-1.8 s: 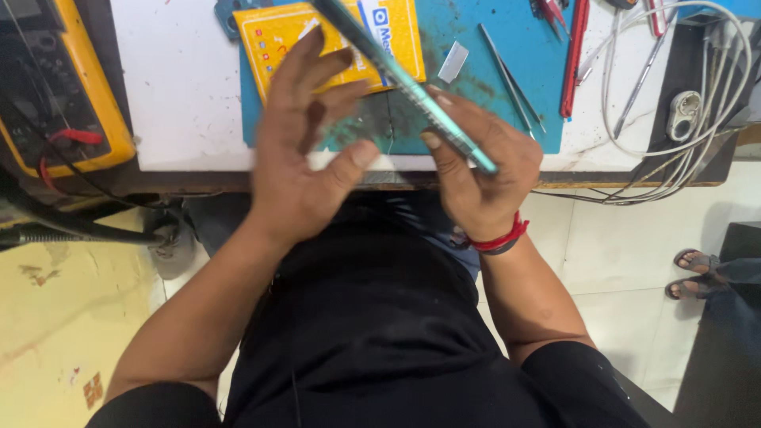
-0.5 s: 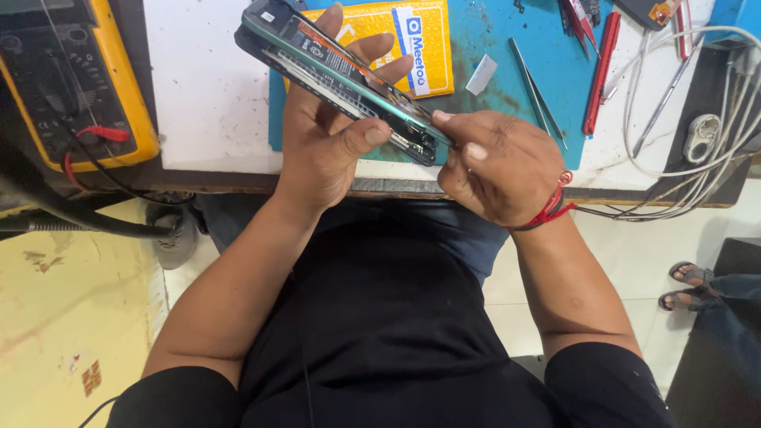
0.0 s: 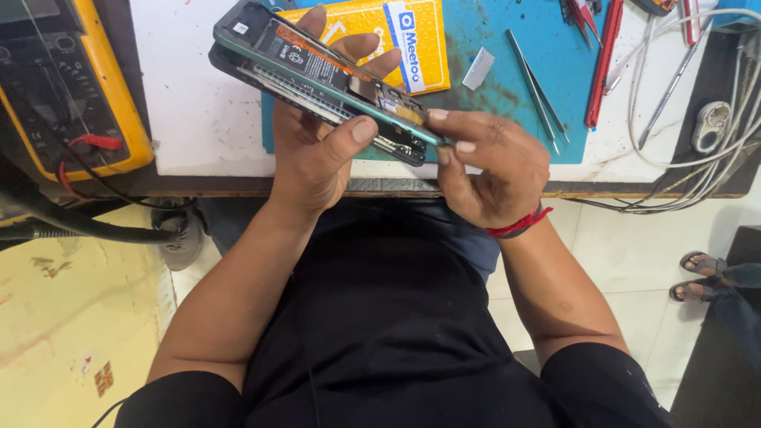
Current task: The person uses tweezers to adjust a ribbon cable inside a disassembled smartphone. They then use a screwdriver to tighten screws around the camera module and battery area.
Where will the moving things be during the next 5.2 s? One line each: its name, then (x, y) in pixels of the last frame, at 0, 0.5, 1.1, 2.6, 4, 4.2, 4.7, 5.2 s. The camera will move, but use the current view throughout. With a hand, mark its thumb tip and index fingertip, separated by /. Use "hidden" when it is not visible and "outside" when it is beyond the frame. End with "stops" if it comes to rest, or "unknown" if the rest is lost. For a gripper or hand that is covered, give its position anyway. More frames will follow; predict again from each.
teal smartphone with open back: (327, 81) (333, 69) (328, 66) (321, 55) (332, 75) (332, 73) (334, 76) (338, 79)
metal tweezers: (535, 88) (535, 88) (535, 88) (542, 165) (506, 133) (509, 132) stops
left hand: (370, 127)/(320, 23) (373, 90)/(324, 47) (374, 91)/(329, 52) (367, 72)/(307, 29) (391, 84)/(305, 33) (390, 85)/(307, 38) (395, 87)/(316, 41) (401, 91)/(340, 48)
right hand: (440, 142)/(465, 142) (449, 106)/(479, 84) (453, 102)/(477, 84) (504, 142)/(531, 129) (460, 98)/(476, 93) (460, 98)/(477, 91) (461, 95)/(477, 88) (462, 93)/(480, 85)

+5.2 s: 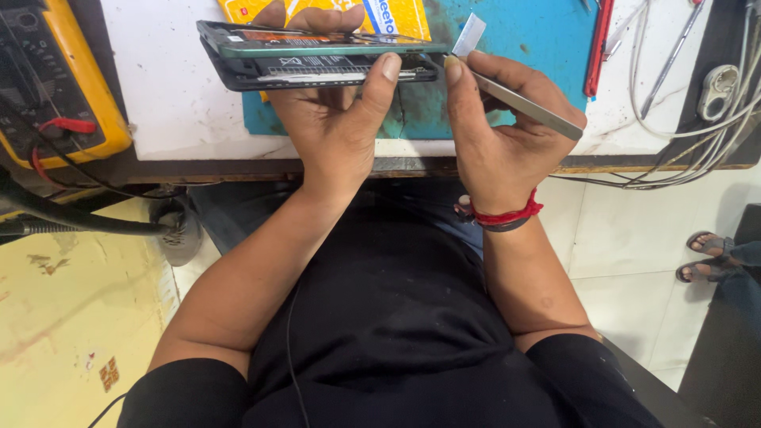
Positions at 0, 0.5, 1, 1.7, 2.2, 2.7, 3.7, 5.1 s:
teal smartphone with open back: (323, 56) (324, 57) (322, 59) (317, 51) (317, 50) (310, 35) (327, 57) (389, 100)
metal tweezers: (509, 97) (510, 95) (510, 101) (511, 100) (513, 97) (505, 81) stops
left hand: (392, 66)/(323, 21) (394, 66)/(330, 25) (393, 67)/(325, 22) (385, 62)/(349, 37) (384, 61)/(346, 35) (361, 59)/(298, 4) (389, 101)/(332, 14) (384, 108)/(398, 79)
right hand: (457, 65)/(477, 56) (460, 62)/(475, 55) (460, 66)/(481, 59) (464, 70)/(485, 60) (470, 73)/(488, 63) (463, 91)/(513, 28) (402, 119)/(415, 92) (400, 102)/(424, 66)

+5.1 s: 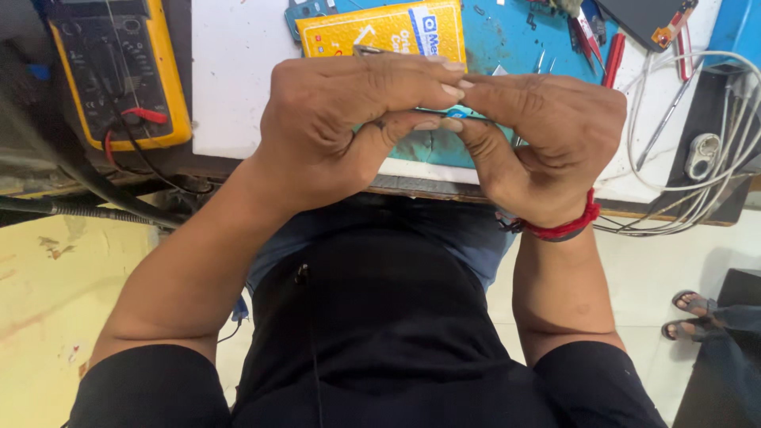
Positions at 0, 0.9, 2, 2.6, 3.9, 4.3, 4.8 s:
teal smartphone with open back: (438, 107) (403, 62) (433, 65) (431, 67) (394, 66) (419, 71) (443, 60)
left hand: (432, 113)/(452, 89) (370, 74)/(376, 47) (406, 79)/(417, 50) (416, 68)/(430, 39) (369, 71)/(375, 46) (368, 70)/(391, 59) (394, 95)/(437, 58)
right hand: (443, 111)/(466, 85) (435, 81)/(443, 33) (456, 87)/(479, 57) (443, 75)/(462, 45) (434, 75)/(436, 50) (433, 73)/(444, 56) (450, 65)/(467, 37)

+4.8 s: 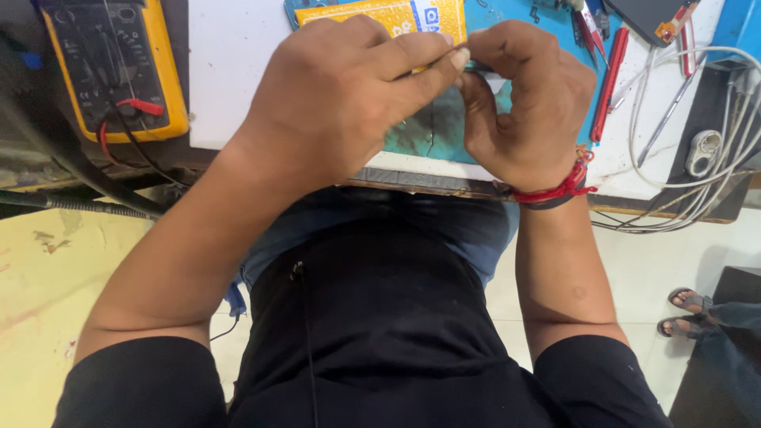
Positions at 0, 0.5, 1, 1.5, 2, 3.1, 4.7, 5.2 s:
teal smartphone with open back: (458, 59) (317, 23) (305, 32) (363, 74) (358, 106) (393, 104) (403, 107) (406, 108)
yellow Meetoo screen package: (383, 24) (395, 62) (385, 58) (412, 112) stops
left hand: (407, 95)/(453, 58) outside (264, 25)/outside (364, 91)/(372, 79) (245, 61)/(396, 91) (347, 80)/(364, 58) (394, 157)/(381, 28) (401, 154)/(371, 18)
right hand: (463, 64)/(483, 37) (423, 102)/(445, 29) (402, 119)/(401, 81) (422, 148)/(427, 119) (416, 181)/(406, 159) (440, 171)/(428, 148) unknown

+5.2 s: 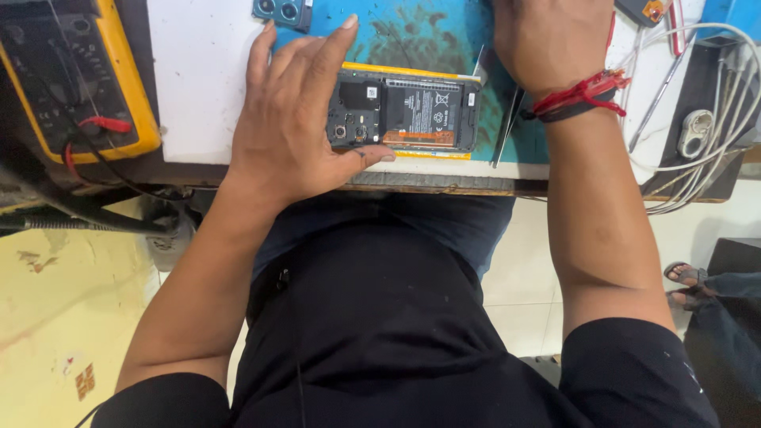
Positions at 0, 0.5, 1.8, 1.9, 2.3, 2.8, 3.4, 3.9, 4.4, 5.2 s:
red precision screwdriver: hidden hidden (559, 33) (567, 33) (495, 44) (417, 85) (545, 94) (534, 105) (518, 105) (497, 118)

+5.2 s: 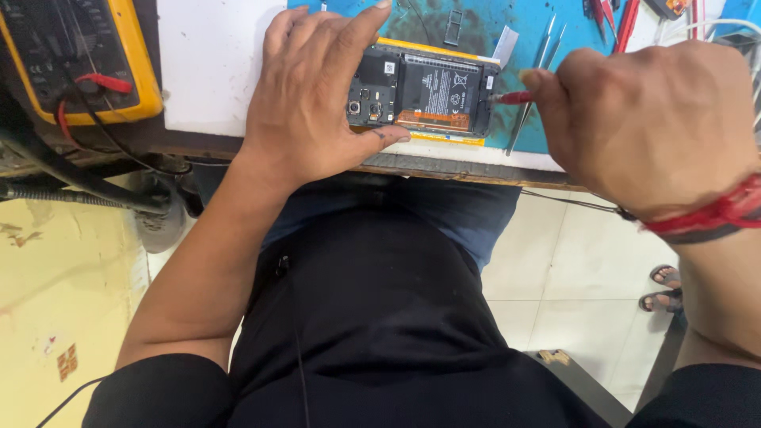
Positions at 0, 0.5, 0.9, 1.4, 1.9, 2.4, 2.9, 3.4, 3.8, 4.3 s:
red precision screwdriver: (523, 96) (536, 92) (535, 87) (507, 93) (528, 65) (518, 44) (446, 28) (432, 28) (411, 27) (397, 21)
left hand: (395, 132)/(376, 10) (403, 133)/(377, 7) (401, 137)/(378, 1) (398, 139)/(371, 4) (400, 144)/outside (397, 150)/outside (398, 157)/outside stops
right hand: (525, 99)/(572, 100) (527, 98)/(569, 90) (516, 91)/(561, 83) (509, 98)/(560, 92) (505, 72)/(533, 71) (541, 21)/(583, 7) (464, 11)/outside (449, 7)/outside (422, 10)/outside (383, 16)/outside

